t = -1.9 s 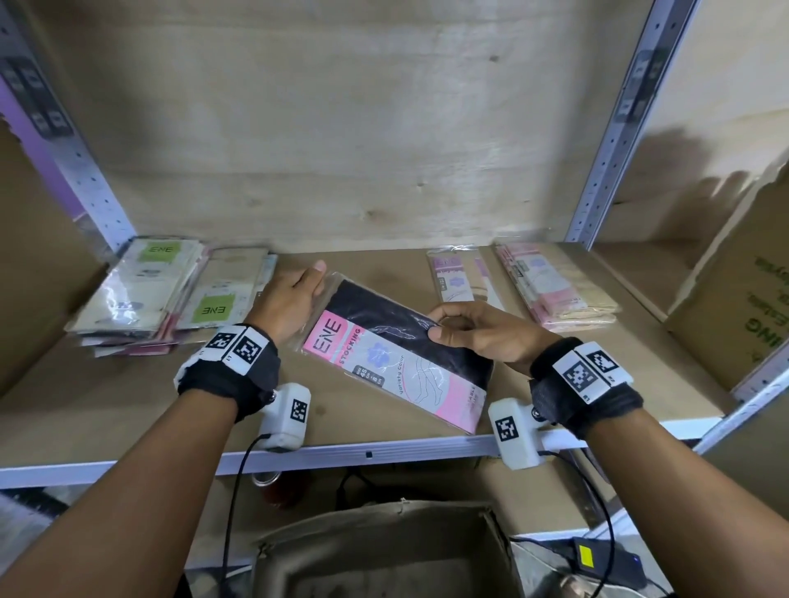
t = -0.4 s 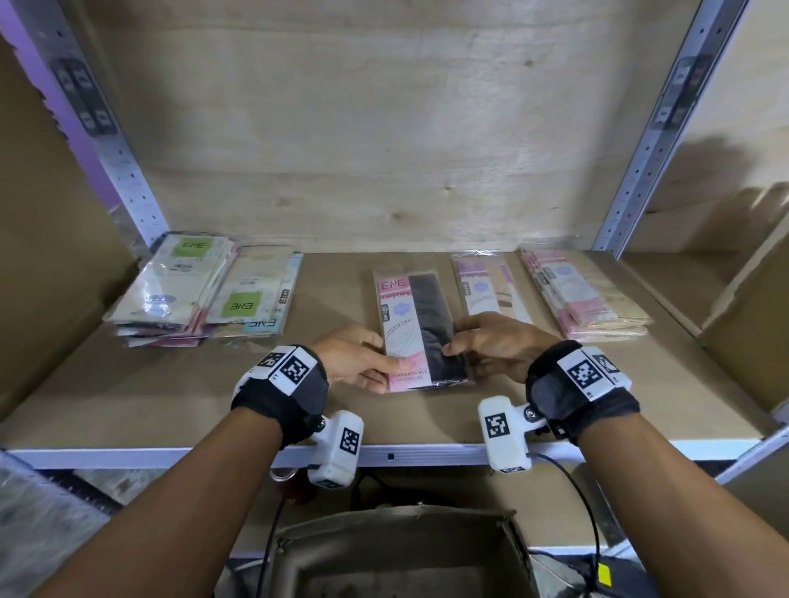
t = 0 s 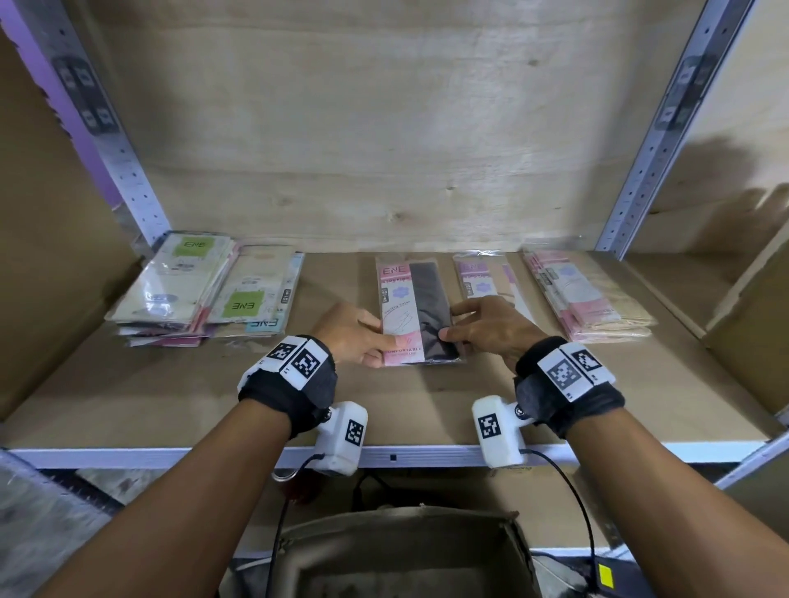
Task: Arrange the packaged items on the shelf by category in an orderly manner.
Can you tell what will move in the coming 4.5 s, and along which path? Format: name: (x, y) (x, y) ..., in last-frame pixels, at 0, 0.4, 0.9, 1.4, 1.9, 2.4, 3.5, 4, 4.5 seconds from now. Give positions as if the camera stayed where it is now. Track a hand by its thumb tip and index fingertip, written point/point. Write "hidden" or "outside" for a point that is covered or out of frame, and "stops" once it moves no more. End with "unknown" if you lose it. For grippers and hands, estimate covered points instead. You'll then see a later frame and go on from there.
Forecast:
black sock packet with pink label: (415, 311) (408, 308) (413, 304) (409, 287) stops
green packet with orange sock liner: (253, 286) (253, 286) (253, 286) (253, 286) (241, 283) (244, 288) (395, 338) (376, 335) (382, 323)
left hand: (404, 345)/(389, 334) (398, 337)/(383, 324) (397, 333)/(388, 319) (336, 292)/(329, 286) (203, 285)/(206, 281) (210, 304)/(232, 283) (330, 250)/(334, 275) (299, 248)/(321, 268) (375, 360)/(369, 358)
right hand: (440, 336)/(450, 316) (432, 330)/(442, 314) (441, 322)/(443, 311) (415, 301)/(408, 298) (237, 306)/(287, 295) (288, 305)/(301, 294) (433, 341)/(441, 349) (427, 339)/(424, 344) (409, 346)/(422, 349)

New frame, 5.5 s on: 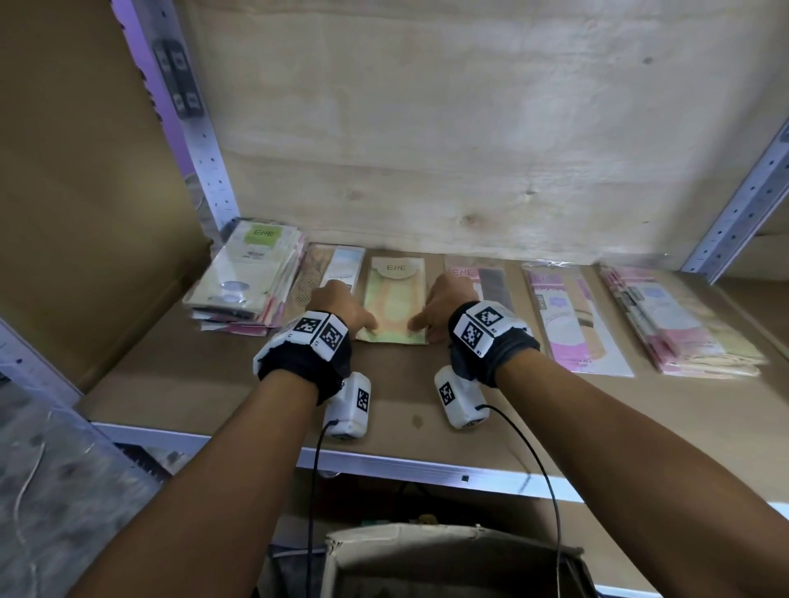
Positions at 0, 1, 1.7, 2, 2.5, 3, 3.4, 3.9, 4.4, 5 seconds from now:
beige mesh sock packet with blue label: (328, 270) (328, 270) (308, 285) (314, 280) (411, 352) (450, 296) (483, 283) (489, 316) (514, 327) (502, 330)
left hand: (382, 323)/(355, 315) (268, 272)/(276, 283) (254, 279)/(270, 283) (259, 274)/(269, 275) (358, 276)/(357, 284) (380, 274)/(380, 276) (464, 317)/(458, 289) (422, 260)/(420, 263) (425, 272)/(431, 290) (429, 256)/(441, 286)
right hand: (404, 328)/(428, 311) (339, 280)/(343, 272) (311, 291)/(348, 261) (333, 281)/(341, 277) (457, 333)/(444, 326) (540, 305)/(527, 300) (509, 310)/(523, 300) (549, 322)/(533, 315) (584, 328)/(576, 318) (571, 333)/(559, 324)

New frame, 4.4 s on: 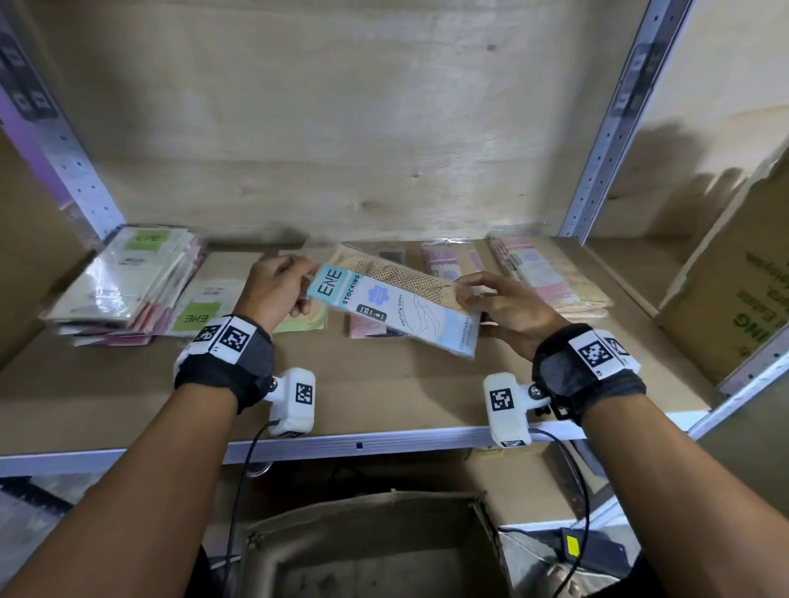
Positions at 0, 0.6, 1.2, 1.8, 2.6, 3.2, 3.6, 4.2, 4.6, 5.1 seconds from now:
beige mesh sock packet with blue label: (394, 300) (381, 304) (392, 284) (370, 307) (455, 275) (465, 284) (451, 276) stops
green packet with pink sock liner: (211, 293) (211, 293) (211, 293) (211, 293) (211, 293) (211, 293) (211, 293) (211, 293) (195, 285) (205, 257)
left hand: (310, 258)/(318, 275) (304, 242)/(320, 270) (278, 235)/(317, 270) (355, 335)/(358, 323) (447, 301)/(433, 289) (447, 310)/(439, 305) (383, 267)/(380, 270) (125, 277)/(124, 280) (110, 278)/(112, 285) (177, 305)/(182, 237)
right hand: (457, 293)/(452, 286) (445, 300)/(439, 293) (452, 289)/(452, 281) (398, 334)/(409, 325) (487, 296)/(494, 285) (492, 312)/(501, 298) (451, 285)/(448, 276) (213, 291)/(218, 278) (205, 291)/(222, 274) (246, 256)/(245, 240)

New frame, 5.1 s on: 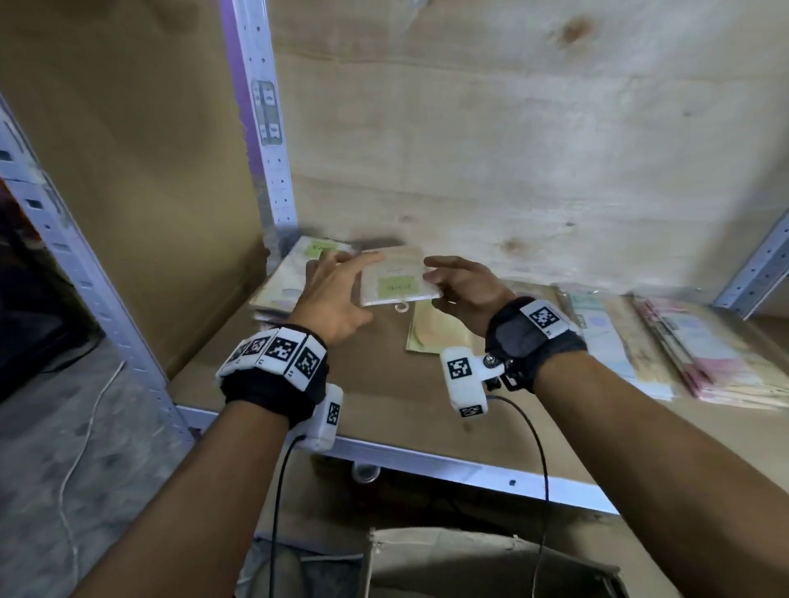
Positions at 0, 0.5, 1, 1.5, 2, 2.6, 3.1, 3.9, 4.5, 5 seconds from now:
green packet with pink sock liner: (397, 276) (522, 293) (552, 369) (554, 374) (582, 339) (510, 295) (457, 307) (453, 311) (429, 318) (429, 318)
left hand: (370, 314)/(383, 256) (526, 236)/(516, 230) (514, 274)/(502, 293) (507, 280)/(498, 301) (539, 362)/(535, 360) (466, 313)/(455, 307) (426, 321)/(421, 322) (422, 332)/(420, 328) (312, 261)/(321, 262) (257, 270)/(267, 272)
right hand: (428, 280)/(424, 265) (546, 305)/(534, 318) (575, 375)/(575, 373) (581, 398)/(575, 392) (587, 375)/(596, 377) (522, 332)/(528, 318) (468, 336)/(476, 325) (463, 340)/(475, 326) (394, 283)/(396, 290) (301, 297)/(322, 292)

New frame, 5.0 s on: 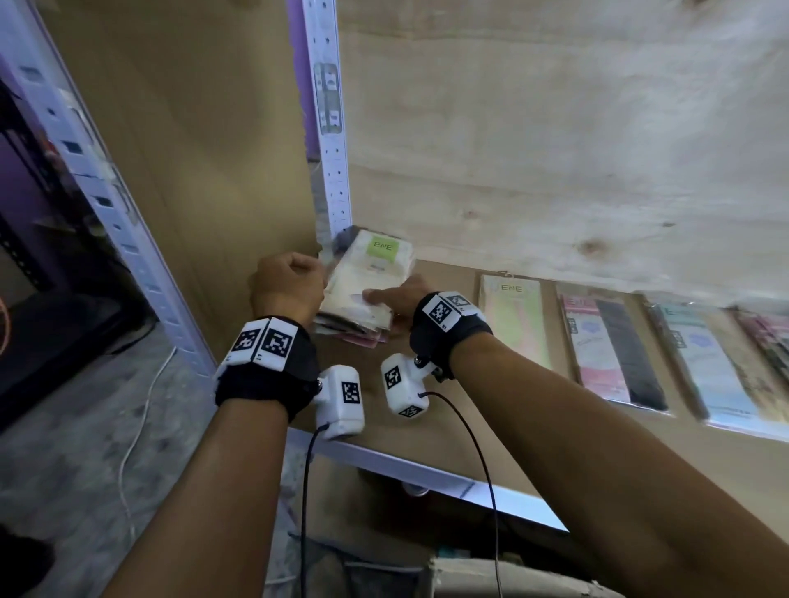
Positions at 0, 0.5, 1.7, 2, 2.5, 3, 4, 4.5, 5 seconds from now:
green packet with lavender sock liner: (366, 279) (468, 264) (740, 419) (743, 419) (719, 364) (729, 345) (743, 368) (707, 392) (608, 321)
left hand: (316, 271)/(327, 273) (444, 235)/(435, 250) (595, 298)/(602, 314) (585, 295)/(577, 327) (672, 381)/(644, 379) (622, 317)/(603, 366) (634, 304)/(625, 362) (583, 287)/(588, 330) (566, 345)/(543, 339)
right hand: (357, 300)/(377, 293) (487, 297)/(483, 281) (729, 412)/(715, 415) (718, 411)/(717, 416) (694, 375)/(681, 378) (709, 375)/(751, 393) (737, 356)/(699, 372) (695, 367)/(695, 413) (593, 316)/(595, 337)

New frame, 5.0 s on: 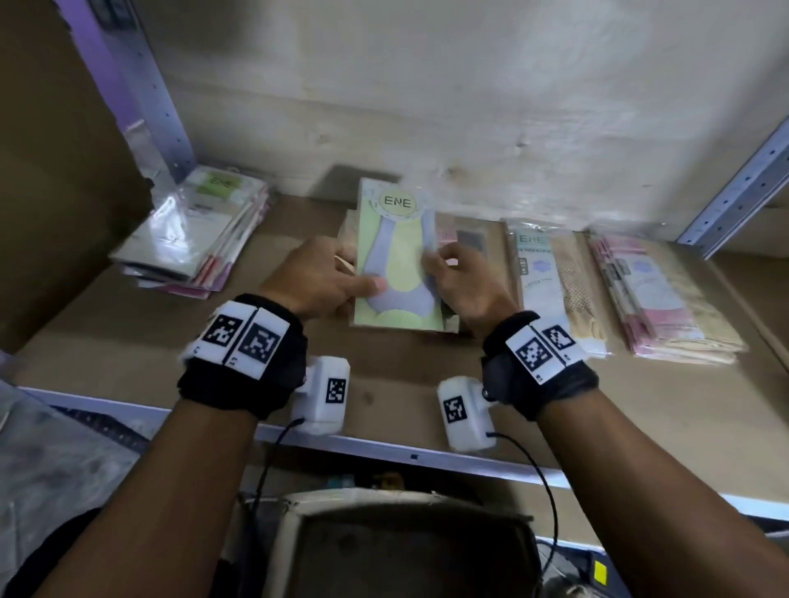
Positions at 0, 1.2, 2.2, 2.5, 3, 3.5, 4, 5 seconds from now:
green packet with lavender sock liner: (397, 256) (360, 256) (316, 231) stops
green packet with white sock liner: (190, 221) (190, 221) (187, 220) (211, 222) (314, 227) (441, 310) (425, 325) (470, 288)
left hand: (386, 283)/(369, 277) (352, 283)/(330, 266) (84, 207)/(79, 207) (125, 211)/(123, 213) (329, 199)/(344, 219) (423, 246)/(430, 254) (394, 226)/(399, 243) (430, 248)/(423, 298)
right hand: (422, 249)/(427, 271) (382, 277)/(394, 261) (164, 236)/(219, 228) (229, 236)/(245, 230) (345, 290)/(357, 266) (470, 299)/(483, 324) (452, 327)/(485, 343) (521, 271)/(507, 328)

